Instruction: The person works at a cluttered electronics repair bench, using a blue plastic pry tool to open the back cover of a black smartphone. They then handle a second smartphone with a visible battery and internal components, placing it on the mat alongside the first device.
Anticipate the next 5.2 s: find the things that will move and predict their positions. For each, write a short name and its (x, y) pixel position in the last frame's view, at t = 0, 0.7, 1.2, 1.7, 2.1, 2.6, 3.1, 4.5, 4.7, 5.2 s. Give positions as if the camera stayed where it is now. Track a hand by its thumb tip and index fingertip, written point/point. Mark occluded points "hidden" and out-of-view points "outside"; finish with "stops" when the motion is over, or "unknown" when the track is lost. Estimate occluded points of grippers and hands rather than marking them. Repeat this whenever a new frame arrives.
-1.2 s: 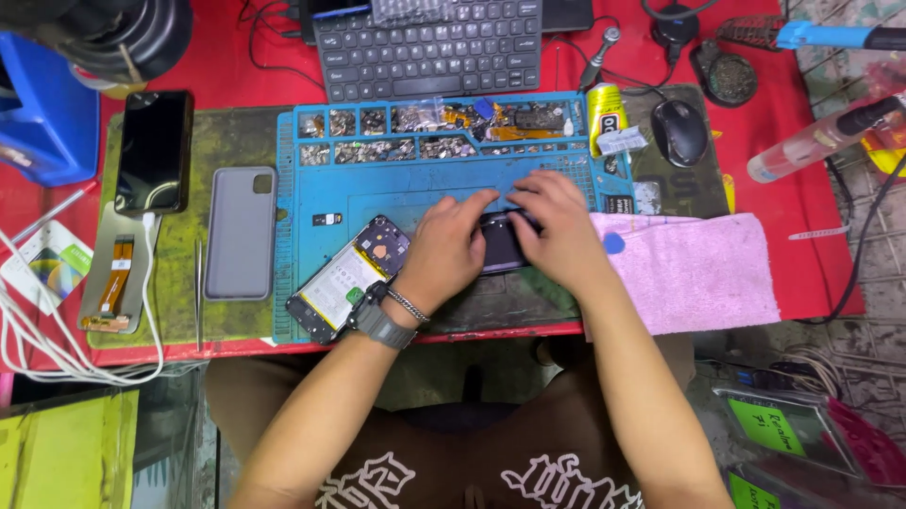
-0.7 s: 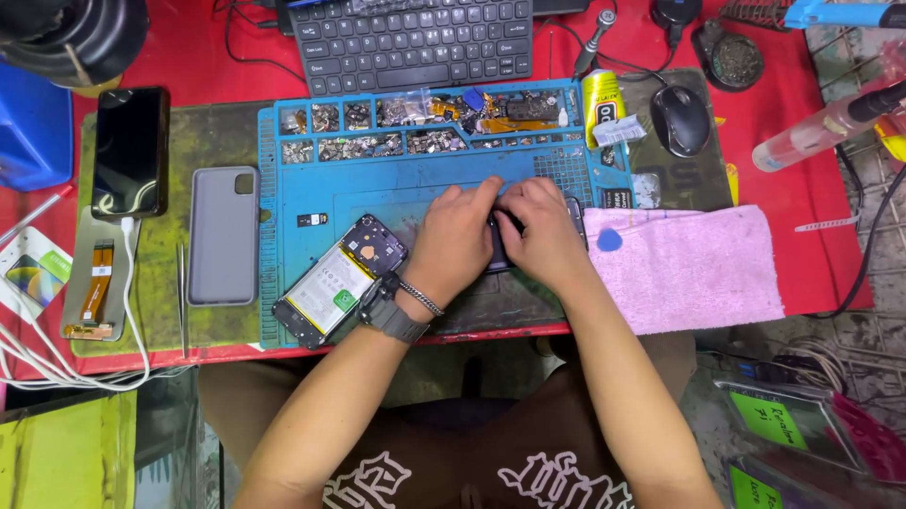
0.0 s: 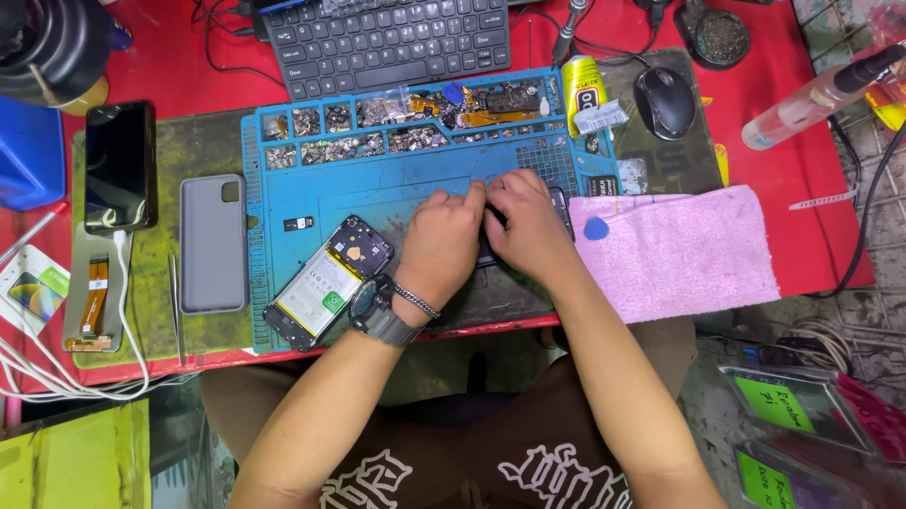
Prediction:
left hand: (469, 219)/(478, 186) (455, 203)/(472, 182) (458, 209)/(475, 184) (454, 212)/(471, 182) (459, 209)/(475, 184) (458, 212)/(472, 182) (450, 216)/(464, 176) (478, 207)/(478, 200) stops
right hand: (487, 211)/(488, 213) (481, 211)/(478, 205) (478, 209)/(476, 205) (473, 209)/(474, 204) (474, 211)/(473, 206) (473, 209)/(472, 204) (472, 210)/(471, 205) (545, 204)/(542, 188) stops

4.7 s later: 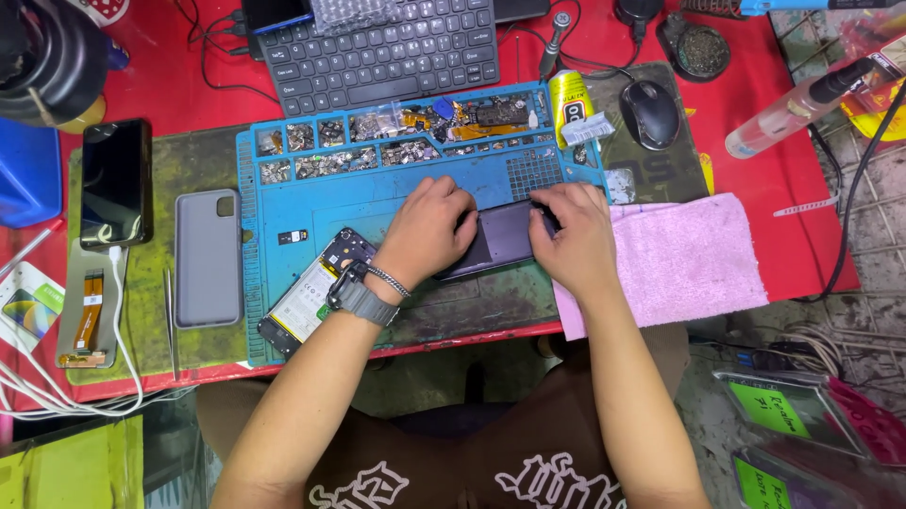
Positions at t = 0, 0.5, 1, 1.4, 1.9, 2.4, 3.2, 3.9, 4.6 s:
left hand: (472, 217)/(471, 211) (469, 218)/(473, 214) (474, 216)/(471, 214) (475, 216)/(466, 214) (475, 215)/(468, 203) (451, 223)/(450, 206) (461, 221)/(458, 212) (464, 218)/(459, 214) (461, 218)/(452, 217)

